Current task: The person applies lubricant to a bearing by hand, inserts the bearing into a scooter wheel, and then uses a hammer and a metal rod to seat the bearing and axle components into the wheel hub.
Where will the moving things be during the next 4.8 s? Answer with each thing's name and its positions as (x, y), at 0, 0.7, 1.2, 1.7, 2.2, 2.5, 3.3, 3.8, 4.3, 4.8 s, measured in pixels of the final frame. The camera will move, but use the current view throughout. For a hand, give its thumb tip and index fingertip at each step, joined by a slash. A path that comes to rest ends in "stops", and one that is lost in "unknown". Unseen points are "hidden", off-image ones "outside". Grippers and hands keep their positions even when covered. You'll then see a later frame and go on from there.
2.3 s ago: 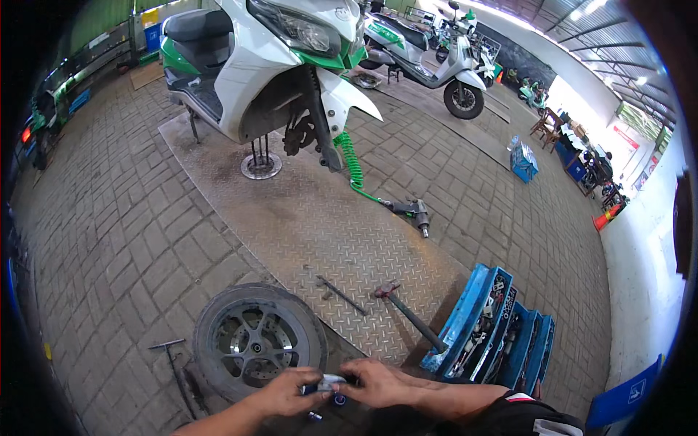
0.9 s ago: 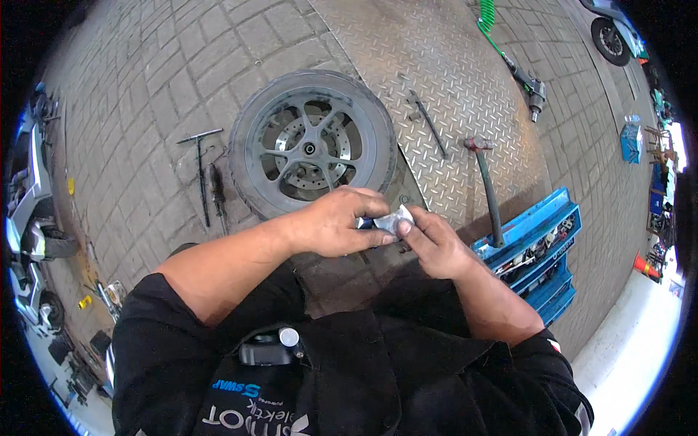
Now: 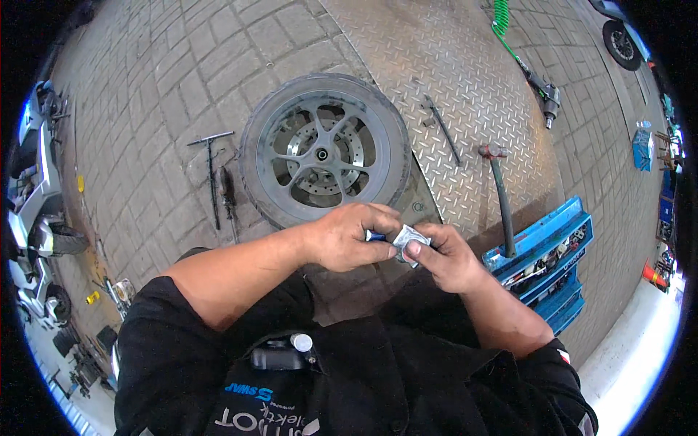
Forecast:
clear plastic bearing wrapper: (410, 242) (411, 229) (405, 234) (395, 237) (405, 236) (406, 236) (401, 235) (393, 216) (388, 221) (391, 224)
small blue bearing box: (374, 235) (380, 227) (373, 230) (374, 241) (381, 234) (378, 232) (374, 226) (364, 219) (365, 228) (367, 230)
left hand: (390, 254)/(399, 245) (396, 241)/(402, 232) (386, 240)/(387, 229) (385, 249)/(391, 242) (391, 240)/(393, 232) (389, 238)/(390, 229) (389, 233)/(386, 227) (382, 224)/(379, 219) (381, 236)/(378, 229) (378, 240)/(375, 236)
right hand: (405, 245)/(401, 253) (411, 227)/(411, 225) (396, 254)/(407, 223) (392, 254)/(399, 235) (393, 255)/(397, 244) (396, 254)/(397, 241) (391, 244)/(400, 238) (396, 228)/(408, 206) (397, 236)/(405, 226) (398, 240)/(404, 228)

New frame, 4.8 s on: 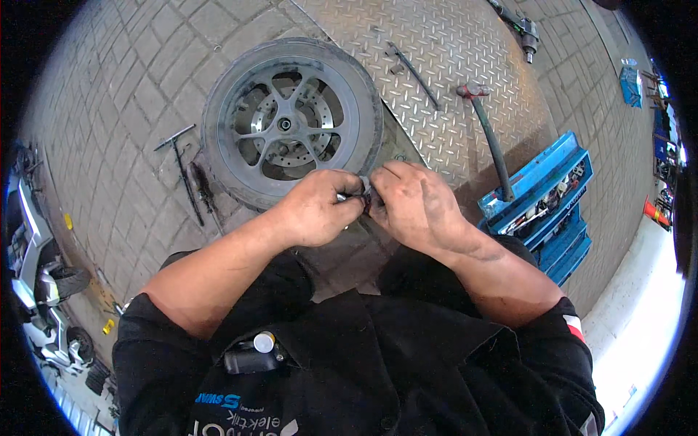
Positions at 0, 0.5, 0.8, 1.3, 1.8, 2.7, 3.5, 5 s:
red-sealed wheel bearing: hidden hidden hidden hidden hidden hidden (367, 198) (343, 166)
clear plastic bearing wrapper: (366, 186) (358, 190) (368, 199) (371, 192) (358, 183) (374, 212) (365, 194) (367, 198)
small blue bearing box: (342, 197) (341, 197) (340, 196) (338, 195) (333, 197) (340, 212) (326, 202) (307, 168)
left hand: (355, 206)/(353, 202) (351, 204)/(353, 209) (356, 207)/(358, 208) (355, 200)/(351, 196) (351, 198)/(348, 194) (358, 218)/(357, 215) (349, 211)/(344, 206) (337, 177)/(332, 161)
right hand: (377, 202)/(382, 188) (369, 202)/(374, 165) (356, 231)/(360, 179) (365, 211)/(371, 187) (369, 198)/(371, 177) (388, 176)/(391, 161) (368, 221)/(364, 178) (372, 205)/(385, 199)

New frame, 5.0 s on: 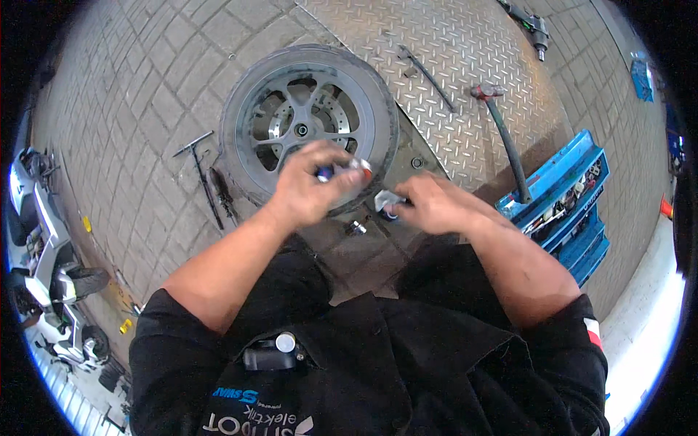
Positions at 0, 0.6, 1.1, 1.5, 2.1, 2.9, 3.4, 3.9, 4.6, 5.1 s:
red-sealed wheel bearing: (361, 170) (309, 126) (303, 128) stops
clear plastic bearing wrapper: (385, 202) (419, 185) (409, 168) (409, 168) (409, 166) (414, 170) stops
small blue bearing box: (325, 172) (298, 123) (289, 128) hidden hidden (279, 135) (368, 183) (384, 215) (382, 217) (380, 219)
red-headed hammer with green handle: (506, 136) (506, 136) (506, 136) (506, 136) (506, 136) (502, 129) (490, 137) (490, 140) (501, 124) (465, 94)
chrome socket: (358, 228) (358, 228) (358, 228) (358, 228) (358, 228) (358, 228) (358, 228) (375, 221) (398, 212) (289, 106)
left hand: (354, 180)/(349, 165) (307, 126)/(298, 117) (300, 126)/(299, 119) (301, 127)/(290, 118) (303, 135)/(296, 117) (293, 139)/(284, 107) (365, 189)/(378, 171) (365, 236)/(384, 228) (391, 228)/(399, 201) (293, 113)/(285, 100)
right hand: (390, 209)/(403, 203) (423, 177)/(424, 179) (420, 164)/(420, 165) (419, 162)/(421, 167) (414, 174)/(424, 163) (484, 128)/(501, 108) (486, 123)/(487, 121) (485, 127)/(491, 121) (492, 108)/(493, 112) (451, 84)/(447, 74)

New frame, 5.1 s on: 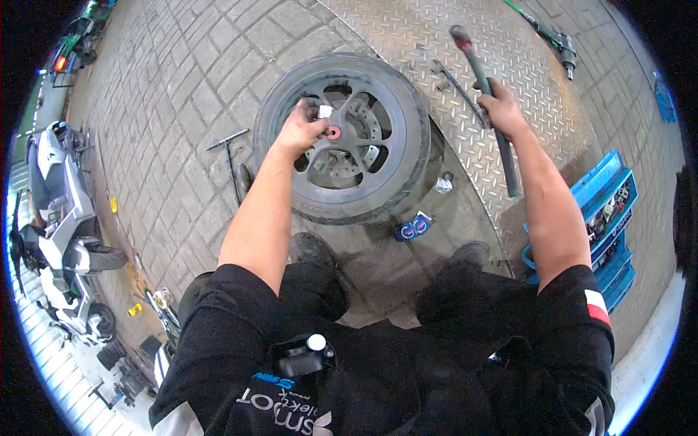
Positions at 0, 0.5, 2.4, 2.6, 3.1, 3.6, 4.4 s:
red-headed hammer with green handle: (493, 107) (460, 121) (382, 142) (380, 146) (391, 127) (378, 141) (381, 143)
chrome socket: (324, 111) (331, 129) (338, 131) (332, 133) (340, 130) (336, 131) (334, 132)
left hand: (327, 118)/(321, 105) (338, 137)/(332, 122) (344, 142)/(337, 130) (339, 141)/(332, 127) (342, 140)/(335, 124) stops
right hand: (480, 98)/(477, 90) (444, 120)/(445, 103) (377, 152)/(386, 136) (377, 156)/(387, 142) (380, 144)/(389, 125) (379, 148)/(389, 136) (374, 146)/(387, 138)

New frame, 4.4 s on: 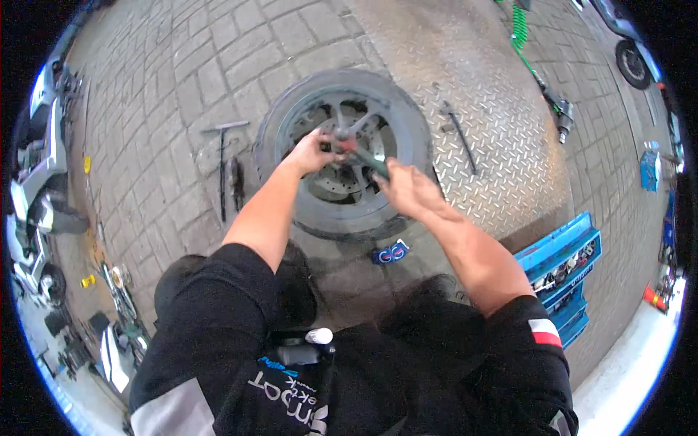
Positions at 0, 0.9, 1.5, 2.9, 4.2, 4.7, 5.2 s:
red-headed hammer with green handle: (385, 171) (383, 172) (414, 128) (514, 219) (478, 233) stops
chrome socket: (336, 148) (317, 148) (342, 150) (283, 103) (260, 220) (263, 217) (271, 216)
long dark metal axle rod: (462, 138) (462, 138) (462, 138) (462, 138) (459, 130) (462, 121) (349, 118)
left hand: (343, 159)/(341, 144) (336, 160)/(335, 147) (350, 165)/(343, 131) (295, 114)/(287, 98) (254, 232)/(259, 216) (256, 224)/(265, 209) (259, 222)/(269, 207)
right hand: (379, 173)/(390, 168) (371, 179)/(384, 171) (386, 143)/(402, 130) (507, 207)/(515, 204) (466, 164)/(481, 155) (481, 152)/(483, 147) (411, 144)/(410, 137)

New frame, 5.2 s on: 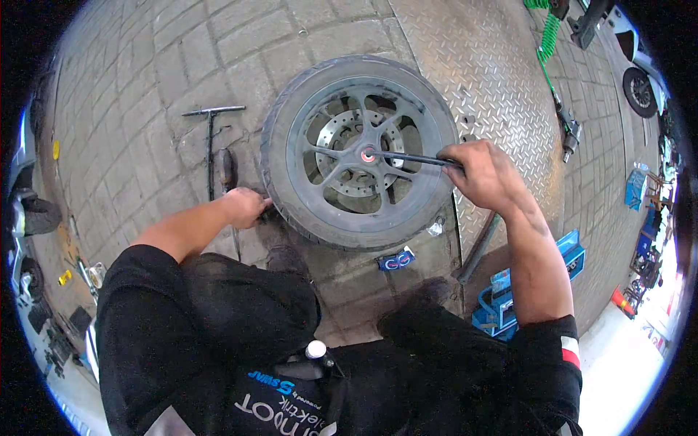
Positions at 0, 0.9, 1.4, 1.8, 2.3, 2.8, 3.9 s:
chrome socket: (265, 214) (259, 211) (256, 212) (256, 212) (261, 206) (250, 210) (243, 218)
long dark metal axle rod: (420, 159) (387, 161) (372, 158) (366, 156) (374, 154) (370, 154) (371, 146)
left hand: (253, 222)/(263, 203) (256, 222)/(262, 194) (247, 219)/(259, 198) (252, 220)/(260, 195) (254, 216)/(261, 193) (245, 223)/(253, 199) (242, 227)/(244, 206)
right hand: (450, 169)/(448, 158) (407, 151)/(423, 155) (379, 145)/(384, 143) (375, 153)/(382, 152) (379, 146)/(386, 151) (382, 149)/(386, 145) (385, 145)/(382, 147)

